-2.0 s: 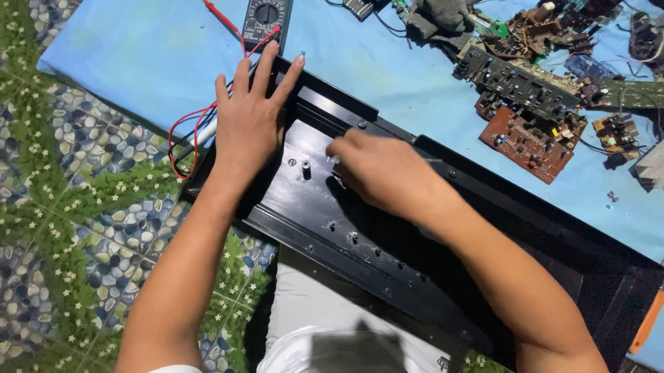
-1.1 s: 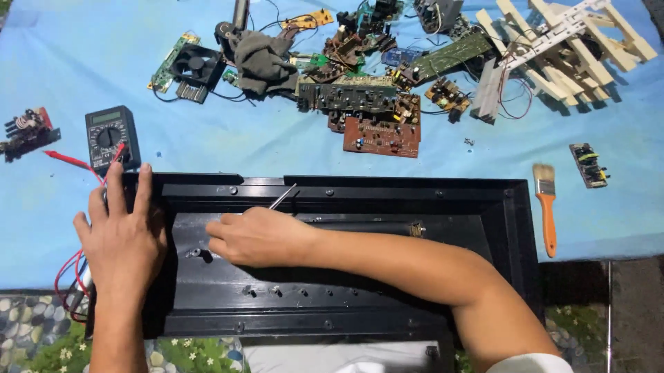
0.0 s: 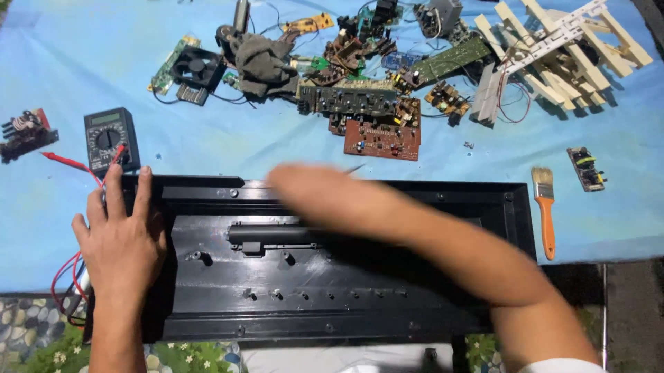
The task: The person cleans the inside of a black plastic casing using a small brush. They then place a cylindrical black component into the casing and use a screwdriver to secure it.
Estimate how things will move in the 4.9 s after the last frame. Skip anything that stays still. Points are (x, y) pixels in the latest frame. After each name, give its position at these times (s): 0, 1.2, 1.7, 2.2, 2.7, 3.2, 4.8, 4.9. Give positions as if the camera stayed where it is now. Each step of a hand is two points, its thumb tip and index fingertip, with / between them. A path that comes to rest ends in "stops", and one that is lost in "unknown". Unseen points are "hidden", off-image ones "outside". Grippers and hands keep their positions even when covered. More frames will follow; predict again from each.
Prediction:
black cylindrical tube component: (306, 235) (306, 235) (321, 237) (313, 238) (298, 241) (274, 102) (242, 94) (242, 94)
small thin screwdriver: (349, 172) (495, 135) (475, 220) hidden hidden hidden (629, 203) (629, 203)
left hand: (158, 227)/(145, 173) (157, 224)/(148, 171) (157, 224)/(146, 170) (162, 225)/(145, 170) (157, 224)/(146, 170) (156, 223)/(143, 170) (172, 250)/(160, 189) (173, 254)/(164, 192)
right hand: (289, 197)/(280, 198) (480, 140)/(473, 140) (392, 245)/(388, 218) (383, 248)/(377, 218) (382, 239)/(370, 217) (347, 138)/(343, 117) (563, 200)/(559, 176) (563, 200)/(557, 173)

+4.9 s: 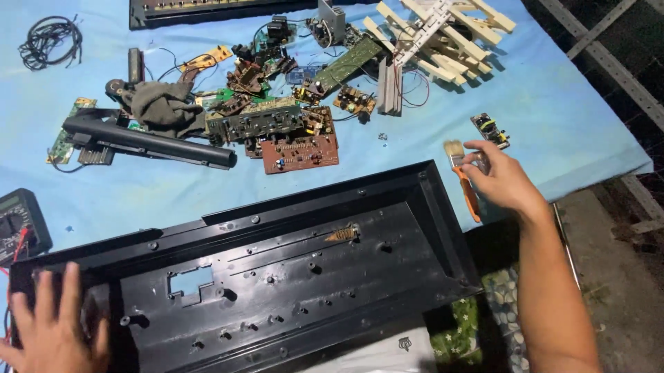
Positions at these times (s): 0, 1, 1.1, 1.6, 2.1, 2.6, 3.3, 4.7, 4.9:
black plastic casing: (249, 285) (240, 296) (237, 300) (242, 302) (241, 300) (240, 294) (232, 291) (234, 294) (235, 298)
orange-handled paintbrush: (464, 181) (458, 179) (459, 177) (474, 185) (467, 214) (421, 224) (435, 238) (448, 250) (425, 269)
small thin screwdriver: (483, 162) (401, 161) (401, 161) (401, 161) (401, 161) (401, 161) (401, 161) hidden hidden
left hand: (109, 327)/(78, 267) (65, 358)/outside (63, 357)/outside (63, 372)/outside (61, 370)/outside (62, 369)/(1, 365) (59, 372)/outside outside/(3, 372) (66, 370)/(4, 370)
right hand: (469, 167)/(461, 144) (459, 192)/(467, 186) (464, 188)/(469, 190) (491, 181)/(503, 177) (482, 218)/(488, 211) (439, 211)/(434, 210) (450, 223)/(441, 226) (464, 225)/(455, 237) (426, 259)/(417, 275)

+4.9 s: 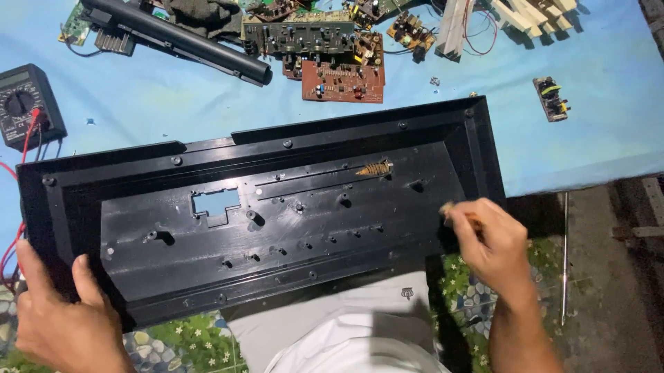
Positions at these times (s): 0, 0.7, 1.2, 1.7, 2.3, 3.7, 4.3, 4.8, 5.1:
orange-handled paintbrush: (469, 219) (434, 230) (480, 197) (487, 189) (459, 193) (451, 148) (486, 199) (449, 209) (459, 208)
left hand: (81, 254)/(18, 242) (84, 256)/(21, 246) (86, 260)/(21, 248) (87, 260)/(23, 246) (87, 260)/(23, 246) (83, 259)/(20, 246) (82, 257)/(18, 246) (89, 261)/(27, 249) (90, 264)/(27, 252)
right hand: (468, 210)/(453, 224) (424, 224)/(415, 241) (505, 177)/(483, 196) (468, 188)/(457, 192) (476, 175)/(460, 187) (466, 123)/(452, 133) (509, 177)/(486, 193) (431, 202)/(423, 217) (461, 196)/(455, 205)

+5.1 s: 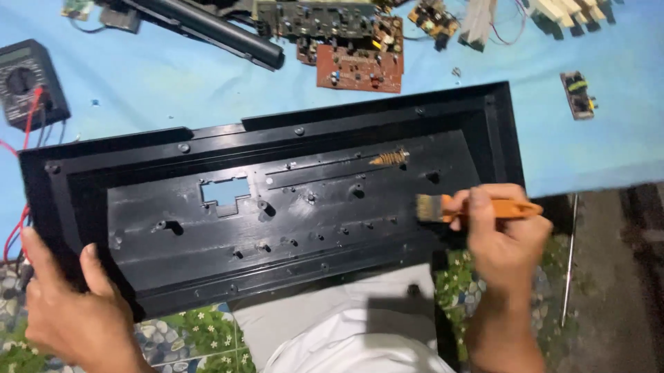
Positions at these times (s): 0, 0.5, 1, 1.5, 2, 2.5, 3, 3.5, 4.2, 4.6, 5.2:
black plastic casing: (275, 202) (279, 200) (284, 193) (286, 188) (290, 191) (286, 193) (283, 191) (288, 190) (296, 189) stops
orange-handled paintbrush: (475, 208) (425, 223) (417, 216) (367, 218) (341, 211) (357, 193) (377, 185) (395, 178) (325, 179) (295, 186) (250, 201)
right hand: (479, 195)/(471, 204) (429, 216)/(428, 217) (397, 217)/(395, 215) (362, 223)/(366, 216) (332, 211)/(335, 205) (339, 210)/(344, 218) (371, 187)/(370, 182) (378, 186)/(376, 187) (309, 192)/(311, 190) (279, 193)/(280, 191) (238, 211)/(249, 206)

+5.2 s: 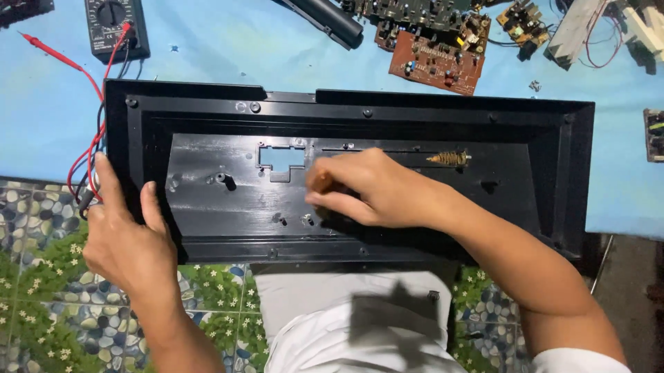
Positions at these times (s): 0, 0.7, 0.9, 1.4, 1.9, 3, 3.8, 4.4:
black plastic casing: (345, 178) (387, 161) (389, 157) (393, 159) (389, 159) (387, 163) (382, 165) (390, 163)
orange-handled paintbrush: (320, 186) (400, 118) (507, 143) (487, 214) (455, 216) (560, 204) (501, 176) (520, 144)
left hand: (145, 181)/(95, 156) (193, 148)/(145, 115) (216, 146)/(184, 111) (264, 161)/(260, 143) (271, 154)/(262, 148) (182, 163)/(156, 143) (191, 160)/(162, 144) (194, 160)/(163, 143)
right hand: (306, 194)/(316, 191) (407, 122)/(399, 120) (513, 137)/(512, 141) (461, 212)/(456, 206) (461, 203)/(461, 208) (540, 189)/(525, 197) (509, 162)/(493, 169) (481, 141)/(465, 153)

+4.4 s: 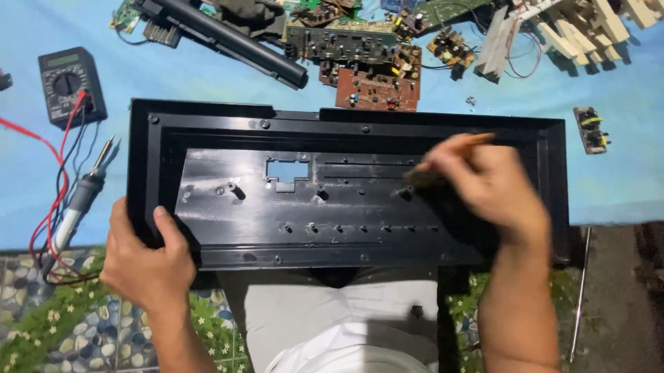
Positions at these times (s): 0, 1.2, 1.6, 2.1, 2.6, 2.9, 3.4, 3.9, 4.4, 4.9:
black plastic casing: (347, 189) (356, 193) (359, 198) (354, 195) (358, 195) (358, 196) (362, 197) (362, 198) (363, 199) (367, 198)
orange-handled paintbrush: (448, 157) (333, 156) (314, 156) (291, 141) (281, 153) (271, 172) (244, 200) (248, 128) (260, 141) (313, 130)
right hand: (414, 159)/(405, 172) (314, 161)/(320, 168) (302, 156)/(303, 166) (278, 154)/(283, 162) (267, 149)/(274, 160) (261, 165)/(278, 176) (225, 224)/(230, 226) (233, 126)/(238, 134) (254, 150)/(264, 151) (301, 142)/(300, 143)

